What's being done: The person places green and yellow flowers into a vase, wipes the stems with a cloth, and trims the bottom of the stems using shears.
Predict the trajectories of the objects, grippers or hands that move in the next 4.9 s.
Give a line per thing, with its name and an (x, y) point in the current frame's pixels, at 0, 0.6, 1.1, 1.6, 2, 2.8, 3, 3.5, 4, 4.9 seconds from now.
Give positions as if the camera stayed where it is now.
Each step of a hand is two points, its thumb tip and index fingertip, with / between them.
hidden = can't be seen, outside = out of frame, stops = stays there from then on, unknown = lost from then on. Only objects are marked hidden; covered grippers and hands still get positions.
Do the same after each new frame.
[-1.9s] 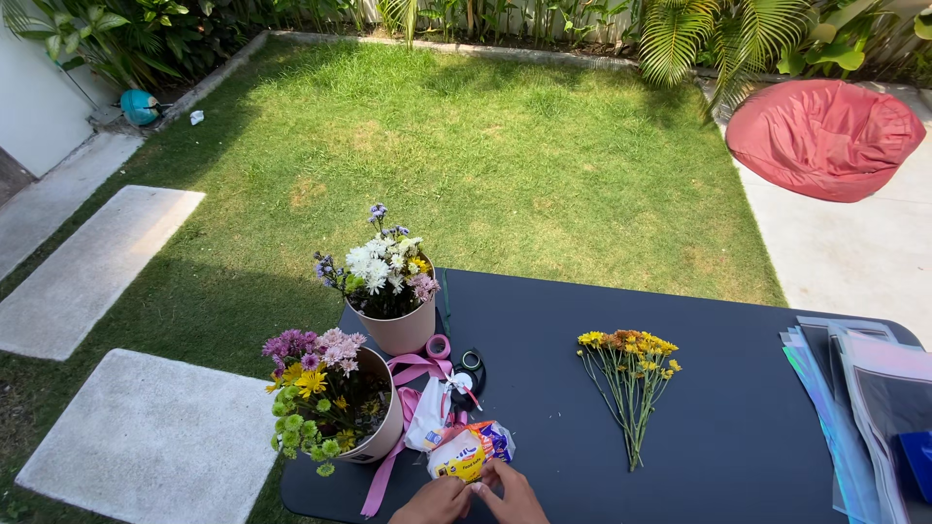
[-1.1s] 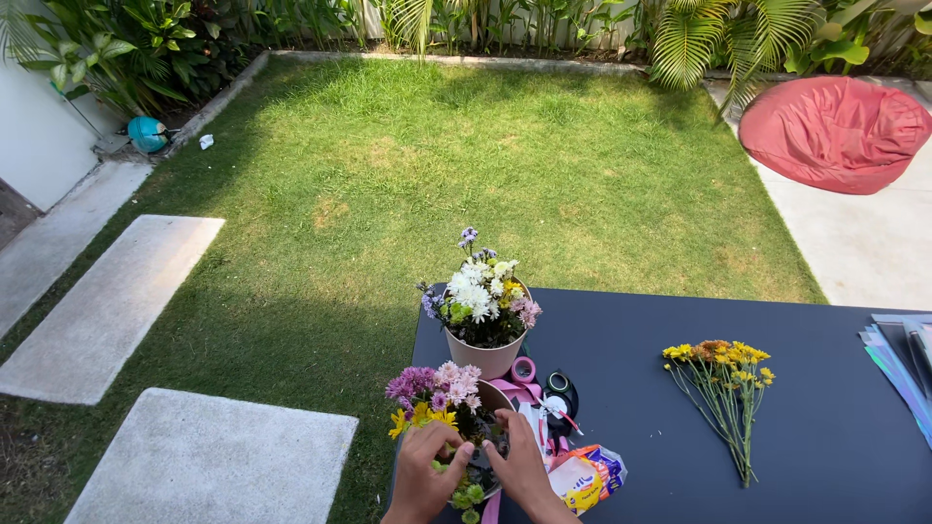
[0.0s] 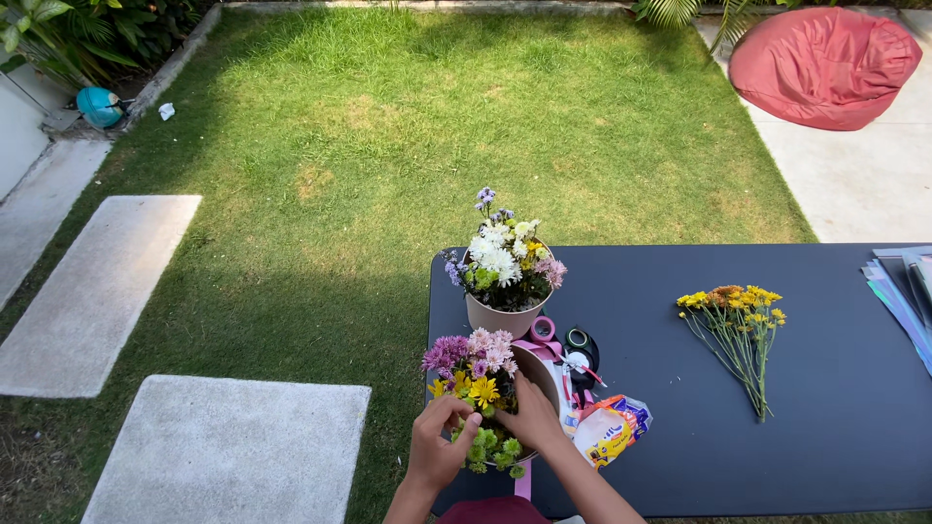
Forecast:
green chrysanthemum stem with small blooms: hidden (483, 448) (494, 439) (517, 412) (490, 389) (548, 381) (528, 368) (478, 401) (463, 415) (494, 431)
left hand: (478, 415)/(472, 422) (471, 437)/(471, 415) (476, 419)/(469, 403) (525, 432)/(519, 399) (492, 386)/(493, 373) (470, 392)/(454, 367) (472, 401)/(458, 377) (514, 425)/(491, 405) (498, 408)/(490, 418) (528, 407)/(528, 410)
right hand: (493, 411)/(517, 369) (498, 433)/(493, 415) (522, 450)/(508, 435) (519, 426)/(514, 391) (550, 393)/(554, 373) (538, 399)/(542, 399) (533, 399)/(537, 398) (511, 404)/(509, 403) (580, 380)/(578, 364) (553, 419)/(549, 393)

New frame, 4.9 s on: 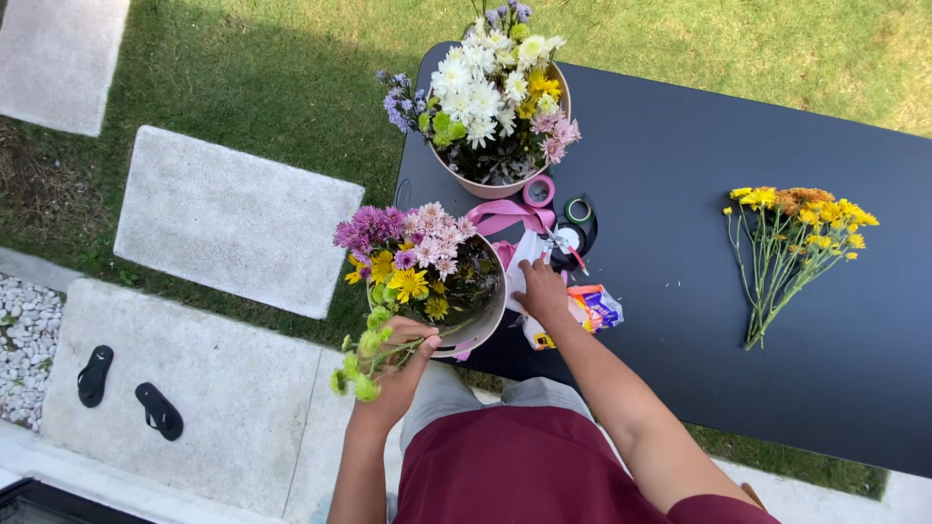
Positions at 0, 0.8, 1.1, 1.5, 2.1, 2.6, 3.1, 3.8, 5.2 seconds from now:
green chrysanthemum stem with small blooms: (386, 354) (318, 298) (311, 293) (333, 307) (350, 276) (356, 272) (361, 269) (350, 271) (342, 274)
white wiping cloth: (523, 271) (519, 265) (519, 265) (523, 247) (531, 261) (459, 328) (518, 332) (520, 333) hidden
left hand: (437, 335)/(440, 335) (351, 296)/(356, 292) (340, 293)/(346, 289) (360, 307)/(367, 305) (380, 276)/(384, 272) (388, 279)/(396, 273) (370, 265)/(379, 261) (362, 264)/(368, 263) (340, 261)/(349, 261)
right hand: (514, 295)/(521, 267) (539, 288)/(533, 265) (521, 298)/(525, 294) (534, 248)/(535, 246) (550, 270)/(554, 264) (480, 306)/(471, 298) (527, 313)/(526, 296) (523, 316)/(522, 303) (560, 253)/(590, 248)

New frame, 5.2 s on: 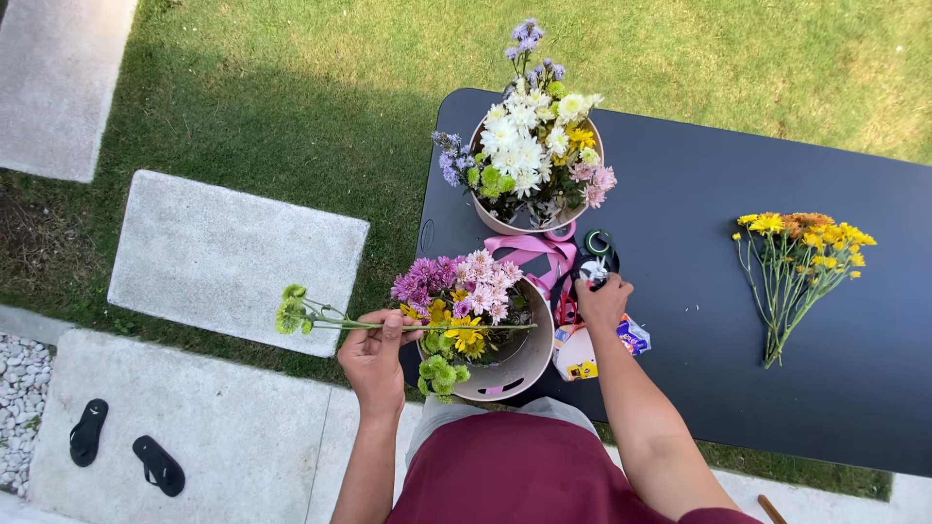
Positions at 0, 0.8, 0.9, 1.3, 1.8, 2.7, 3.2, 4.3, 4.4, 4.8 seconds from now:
green chrysanthemum stem with small blooms: (396, 327) (362, 313) (370, 314) (365, 331) (388, 335) (495, 418) (687, 421) (785, 293) (788, 294) (732, 297)
red-handled shears: (577, 298) (521, 370) (515, 368) (502, 371) (501, 369) (568, 304) stops
left hand: (394, 315)/(401, 314) (363, 303)/(374, 298) (373, 307)/(384, 302) (376, 325)/(385, 324) (398, 329)/(407, 327) (510, 411)/(518, 400) (692, 451)/(703, 442) (789, 305)/(780, 305) (788, 305)/(781, 306) (731, 300)/(730, 303)
right hand: (578, 285)/(607, 278) (504, 394)/(497, 362) (495, 394)/(488, 365) (483, 390)/(477, 375) (495, 379)/(482, 395) (574, 314)/(582, 293) (661, 463)/(655, 453) (868, 413)/(871, 395) (859, 414)/(862, 397) (822, 364)/(822, 347)

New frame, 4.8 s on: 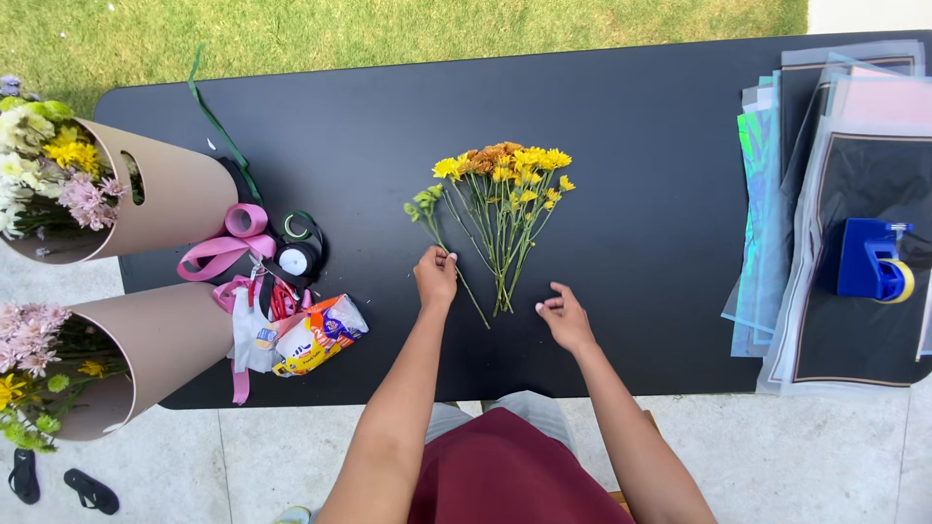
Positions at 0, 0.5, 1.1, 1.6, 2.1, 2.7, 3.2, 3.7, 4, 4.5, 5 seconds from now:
green chrysanthemum stem with large blooms: (29, 429) (29, 429) (29, 429) (29, 429) (2, 443) outside (46, 434) (65, 426) (22, 418) outside outside
left hand: (450, 256)/(449, 260) (452, 270)/(440, 260) (133, 431)/(148, 369) outside outside (3, 457)/outside outside outside outside outside outside
right hand: (540, 308)/(552, 286) (496, 292)/(521, 274) (136, 370)/(166, 315) (67, 440)/(59, 402) (45, 433)/(29, 429) outside (25, 456)/(32, 428) (47, 439)/(45, 412) (6, 443)/(11, 412) outside (211, 337)/(219, 331)

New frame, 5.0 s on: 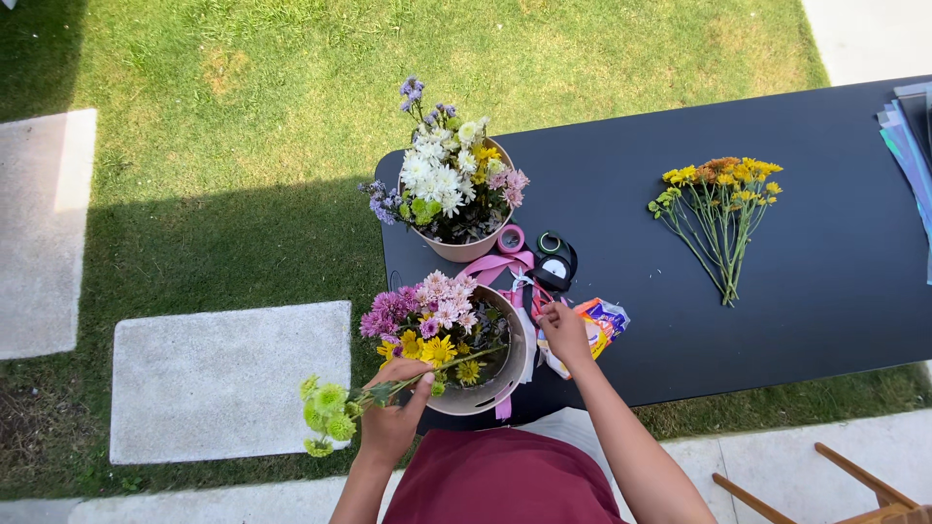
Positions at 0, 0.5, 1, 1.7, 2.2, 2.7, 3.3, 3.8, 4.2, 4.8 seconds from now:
green chrysanthemum stem with large blooms: (396, 384) (387, 380) (379, 361) (297, 354) (356, 343) (361, 353) (344, 365) (375, 362) (381, 358) (389, 349)
white wiping cloth: (527, 346) (530, 352) (533, 358) (543, 354) (497, 386) (556, 333) (561, 374) (537, 379) stops
left hand: (429, 376)/(433, 370) (423, 364)/(426, 357) (420, 354)/(422, 347) (320, 348)/(321, 346) (392, 345)/(395, 340) (395, 350)/(391, 349) (365, 358)/(369, 365) (405, 358)/(406, 364) (407, 355)/(408, 361) (412, 348)/(412, 354)
right hand: (540, 316)/(539, 313) (519, 344)/(520, 336) (548, 346)/(536, 332) (557, 345)/(548, 350) (503, 379)/(489, 377) (560, 346)/(552, 331) (566, 359)/(557, 354) (522, 303)/(541, 284) (530, 309)/(540, 281) (540, 300)/(543, 296)

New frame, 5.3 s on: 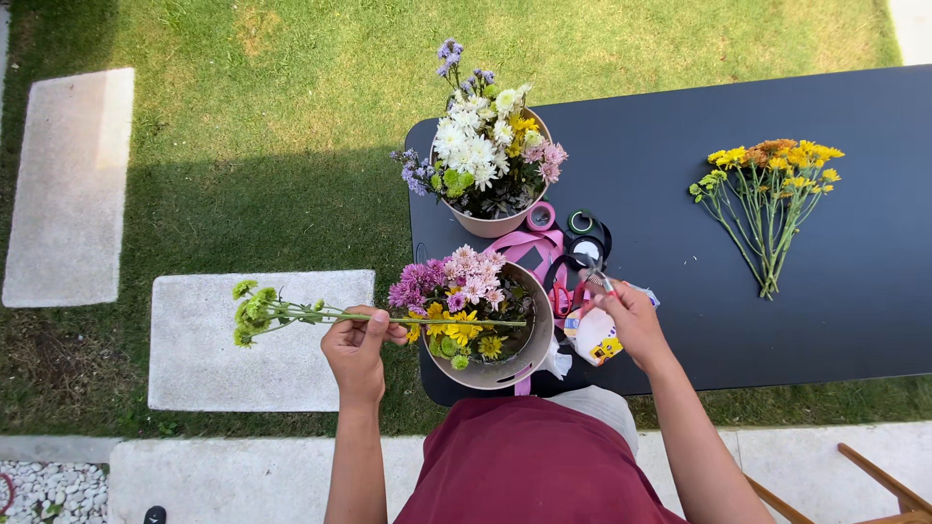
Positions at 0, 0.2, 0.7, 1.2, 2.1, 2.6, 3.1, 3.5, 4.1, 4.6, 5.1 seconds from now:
green chrysanthemum stem with large blooms: (371, 317) (371, 317) (346, 335) (342, 342) (358, 340) (358, 340) (371, 330) (374, 326) (399, 341) (433, 329) (519, 333)
red-handled shears: (599, 291) (562, 321) (518, 358) (507, 360) (524, 347) (521, 348) (527, 365) (536, 358) (567, 295) stops
left hand: (381, 311)/(384, 317) (383, 311)/(386, 317) (363, 327)/(367, 334) (364, 334)/(372, 338) (386, 333)/(393, 338) (386, 333)/(392, 337) (397, 327)/(403, 333) (399, 322)/(403, 328) (429, 336)/(431, 334) (468, 329)/(477, 325) (569, 353)/(570, 358)
right hand: (595, 300)/(586, 307) (570, 336)/(551, 311) (532, 356)/(508, 341) (524, 358)/(501, 356) (529, 349)/(510, 358) (527, 358)/(507, 361) (526, 367)/(523, 391) (538, 360)/(530, 383) (543, 298)/(560, 289) (553, 324)/(549, 302) (594, 394)/(590, 387)

